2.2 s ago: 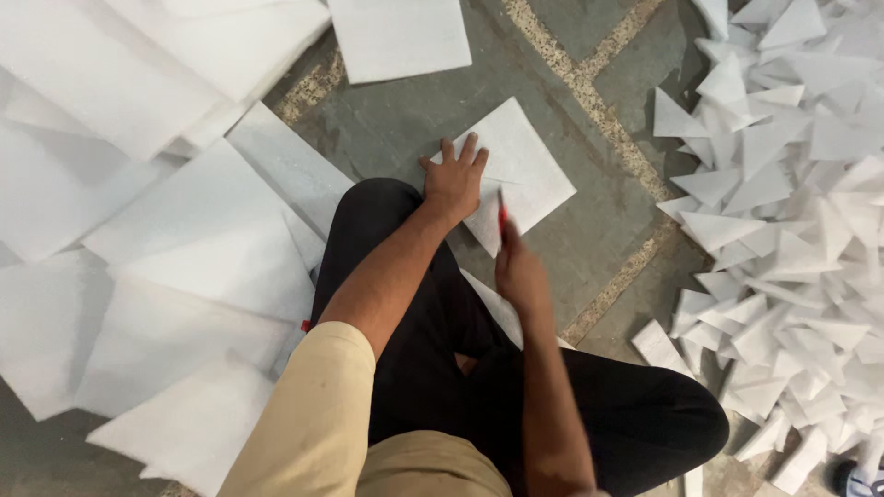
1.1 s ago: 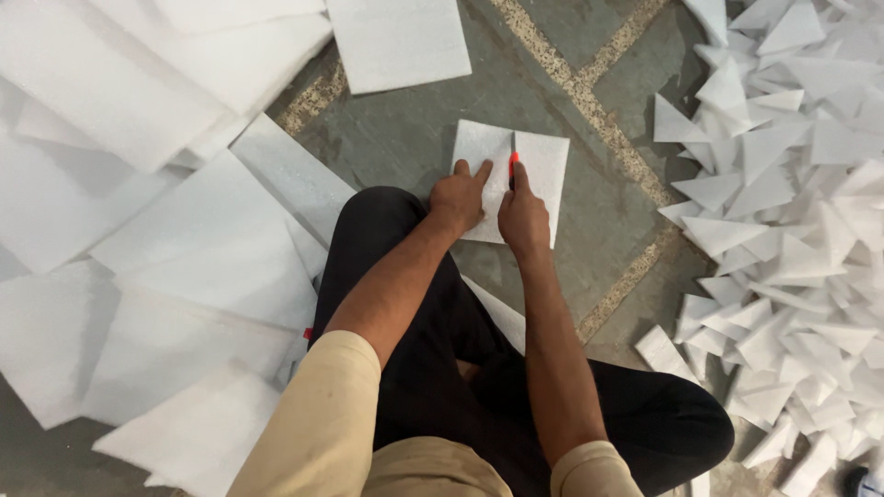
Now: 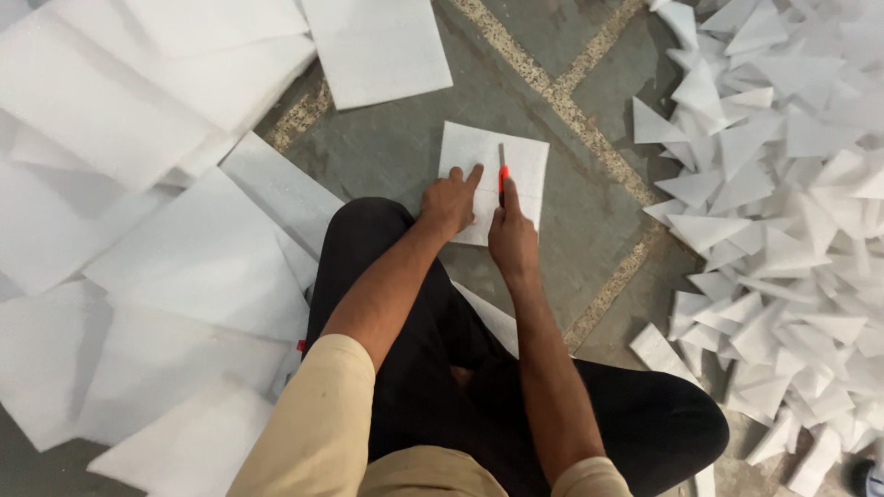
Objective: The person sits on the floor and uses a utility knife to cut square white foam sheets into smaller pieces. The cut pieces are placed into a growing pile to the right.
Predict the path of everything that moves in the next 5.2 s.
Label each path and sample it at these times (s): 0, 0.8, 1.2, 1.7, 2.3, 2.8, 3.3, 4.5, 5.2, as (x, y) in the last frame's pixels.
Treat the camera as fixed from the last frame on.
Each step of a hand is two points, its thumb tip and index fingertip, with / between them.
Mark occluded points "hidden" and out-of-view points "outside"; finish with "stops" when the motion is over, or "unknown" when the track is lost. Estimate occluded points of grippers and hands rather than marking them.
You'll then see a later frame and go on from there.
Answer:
orange utility knife: (503, 175) (492, 279) (555, 247) (567, 251) (541, 251) (512, 277) (528, 279) (736, 385) (654, 290)
square white foam sheet: (490, 186) (492, 184) (512, 228) (508, 250) (506, 248) (482, 233) (505, 284) hidden hidden
left hand: (473, 220)/(478, 163) (473, 216)/(477, 163) (474, 229)/(497, 207) (499, 235)/(491, 197) (504, 231)/(503, 209) (476, 210)/(472, 195) (494, 309)/(505, 272) outside (405, 130)/(390, 86)
right hand: (499, 210)/(510, 176) (495, 311)/(501, 280) (545, 275)/(547, 267) (539, 265)/(533, 267) (512, 264)/(511, 256) (495, 285)/(510, 275) (502, 311)/(522, 277) (715, 357)/(715, 347) (617, 289)/(629, 281)

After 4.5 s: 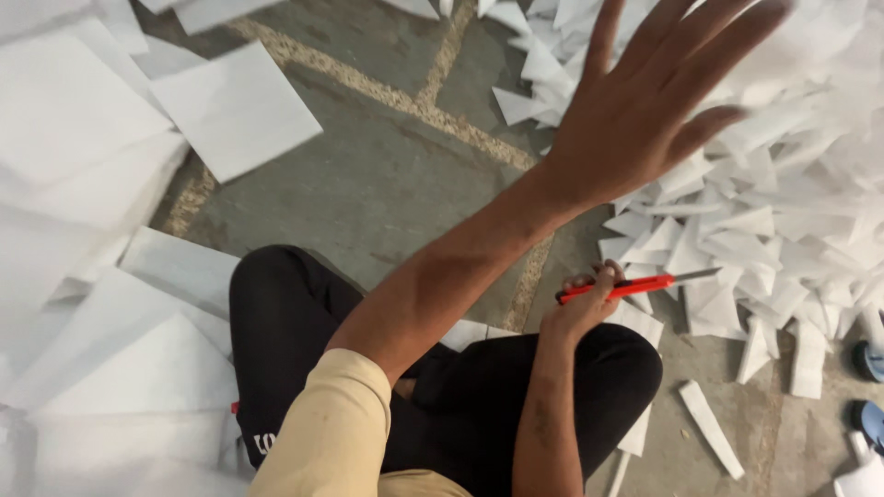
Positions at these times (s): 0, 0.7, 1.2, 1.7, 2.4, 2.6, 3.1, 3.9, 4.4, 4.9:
orange utility knife: (635, 286) (532, 233) (456, 233) (366, 197) (353, 179) (382, 249) (388, 276) (338, 162) (401, 318) (357, 192)
square white foam sheet: (236, 112) (236, 125) (357, 202) (383, 208) (384, 209) (383, 208) (371, 205) (378, 208) stops
left hand: (717, 122)/(735, 44) (274, 191)/(245, 160) (355, 233)/(353, 213) (340, 222)/(339, 194) (342, 220)/(338, 193) (343, 225)/(338, 193) (346, 229)/(343, 216) (355, 248)/(335, 193) (360, 250)/(336, 200) (360, 243)/(337, 193)
right hand: (608, 269)/(606, 261) (501, 248)/(513, 236) (448, 262)/(457, 236) (376, 228)/(374, 197) (366, 202)/(359, 176) (395, 275)/(389, 249) (404, 310)/(401, 277) (351, 187)/(345, 160) (416, 348)/(410, 316) (369, 221)/(365, 191)

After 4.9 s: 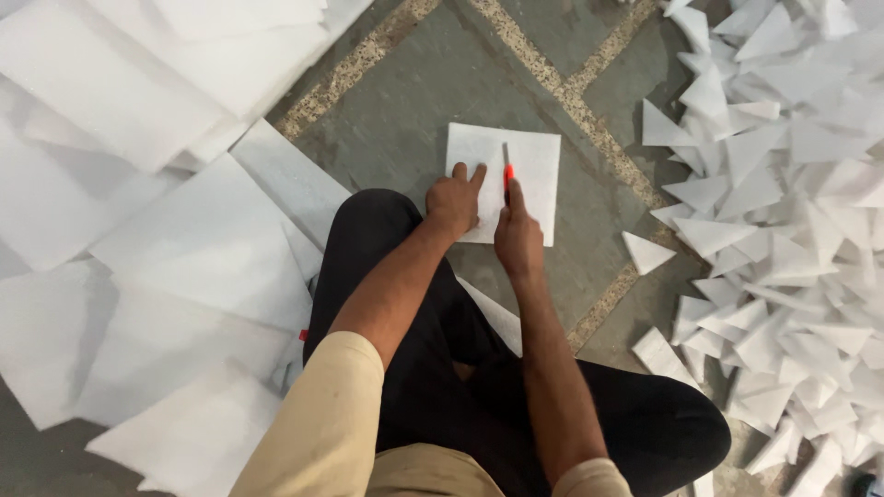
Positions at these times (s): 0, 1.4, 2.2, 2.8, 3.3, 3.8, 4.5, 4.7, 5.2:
orange utility knife: (508, 175) (510, 196) (503, 269) (570, 257) (547, 252) (533, 265) (539, 280) (545, 282) (624, 301)
square white foam sheet: (501, 185) (499, 187) (499, 184) (522, 233) (519, 241) (502, 246) (515, 276) (520, 271) (475, 219)
left hand: (477, 221)/(480, 163) (471, 205)/(488, 167) (472, 201)/(487, 165) (486, 222)/(485, 182) (529, 241)/(525, 213) (500, 213)/(500, 194) (505, 289)/(515, 255) (511, 278)/(513, 242) (482, 216)/(458, 188)
right hand: (505, 209)/(516, 178) (506, 230)/(518, 201) (502, 308)/(510, 270) (551, 270)/(558, 271) (528, 259)/(519, 258) (504, 273)/(514, 268) (514, 298)/(533, 288) (525, 293)/(548, 287) (593, 301)/(602, 309)

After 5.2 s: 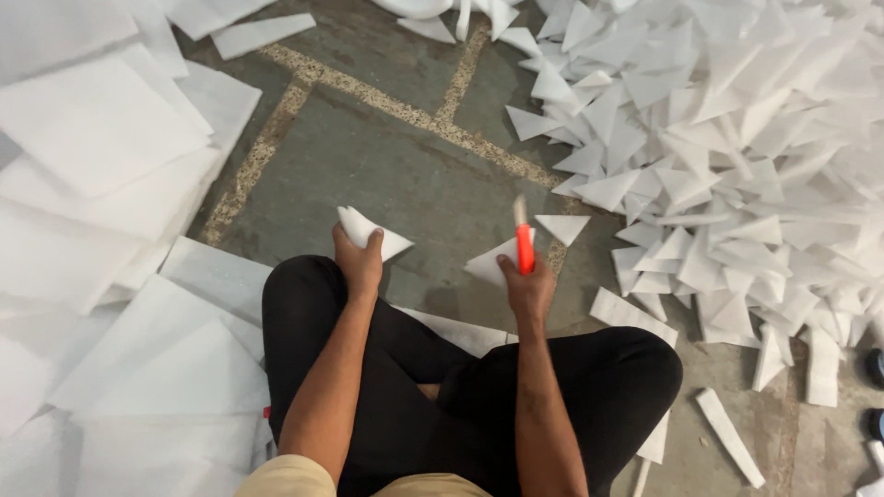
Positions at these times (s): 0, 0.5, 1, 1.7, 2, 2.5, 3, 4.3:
orange utility knife: (525, 244) (461, 269) (621, 290) (507, 255) (496, 254) (490, 258) (449, 252) (373, 193)
square white foam sheet: (373, 236) (441, 311) hidden hidden hidden hidden hidden hidden
square white foam sheet: (97, 135) (97, 135) (97, 135) (97, 135) (72, 134) (190, 112) (363, 202) (363, 199)
left hand: (378, 231)/(352, 219) (453, 309)/(452, 282) (678, 150)/(680, 64) (63, 156)/outside (121, 184)/(46, 175) (191, 156)/(175, 145) (360, 220)/(334, 179) (368, 244)/(358, 187)
right hand: (500, 256)/(514, 261) (458, 284)/(475, 270) (593, 283)/(597, 282) (486, 259)/(492, 257) (478, 260)/(486, 260) (472, 271)/(482, 261) (444, 278)/(455, 253) (385, 215)/(377, 190)

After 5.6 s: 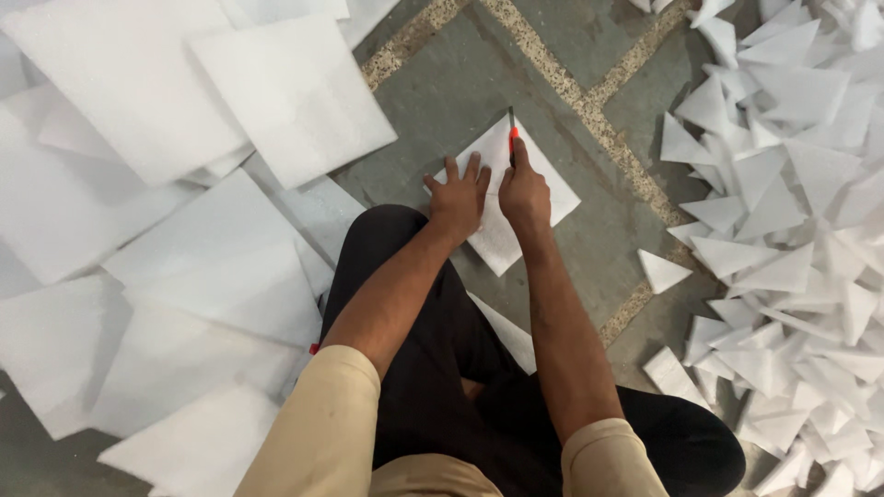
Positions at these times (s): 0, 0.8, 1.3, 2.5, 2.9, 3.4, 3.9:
orange utility knife: (514, 138) (512, 274) (517, 160) (513, 235) (518, 171) (511, 294) (583, 275)
square white foam sheet: (504, 195) (511, 180) (510, 187) (509, 197) (509, 196) (512, 197) (544, 249)
left hand: (477, 223)/(486, 166) (486, 222)/(482, 175) (478, 221)/(488, 164) (489, 233)/(499, 175) (483, 218)/(497, 178) (488, 223)/(500, 174) (506, 246)/(521, 213)
right hand: (511, 168)/(519, 137) (510, 311)/(521, 279) (512, 192)/(522, 159) (507, 269)/(525, 236) (512, 201)/(523, 170) (508, 331)/(519, 296) (567, 290)/(578, 282)

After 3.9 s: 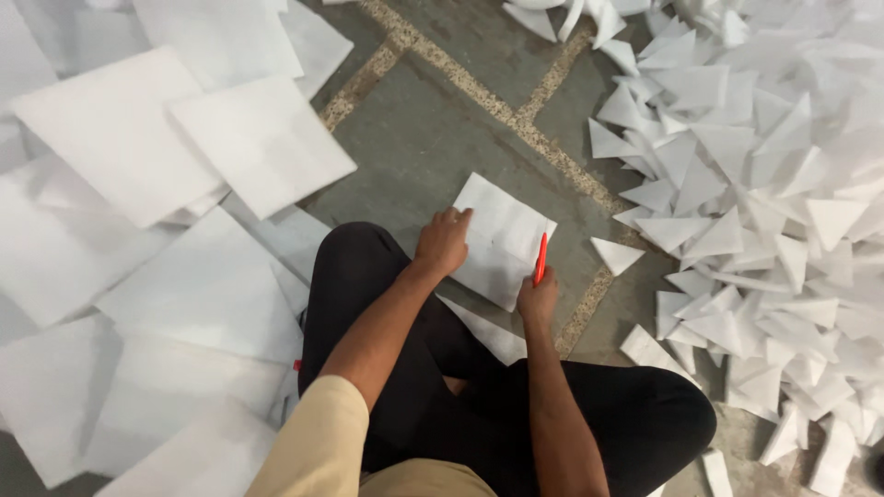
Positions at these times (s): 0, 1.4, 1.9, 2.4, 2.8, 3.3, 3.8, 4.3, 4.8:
orange utility knife: (540, 257) (489, 284) (502, 281) (568, 272) (519, 288) (733, 365) (607, 291) (554, 286) (526, 267)
square white foam sheet: (497, 240) (460, 251) (482, 291) (479, 259) (487, 336) hidden hidden hidden hidden
square white foam sheet: (262, 145) (262, 145) (262, 145) (262, 145) (262, 145) (262, 145) (262, 145) (280, 144) (432, 185)
left hand: (463, 244)/(468, 212) (462, 232)/(454, 212) (464, 309)/(489, 268) (472, 253)/(461, 218) (511, 339)/(515, 303) outside (436, 185)/(421, 129) (312, 205)/(300, 147) (435, 228)/(449, 208)
right hand: (529, 274)/(537, 265) (472, 293)/(488, 282) (481, 312)/(489, 276) (526, 280)/(535, 286) (517, 308)/(531, 293) (710, 345)/(701, 344) (594, 305)/(596, 300) (543, 301)/(550, 289) (515, 289)/(526, 270)

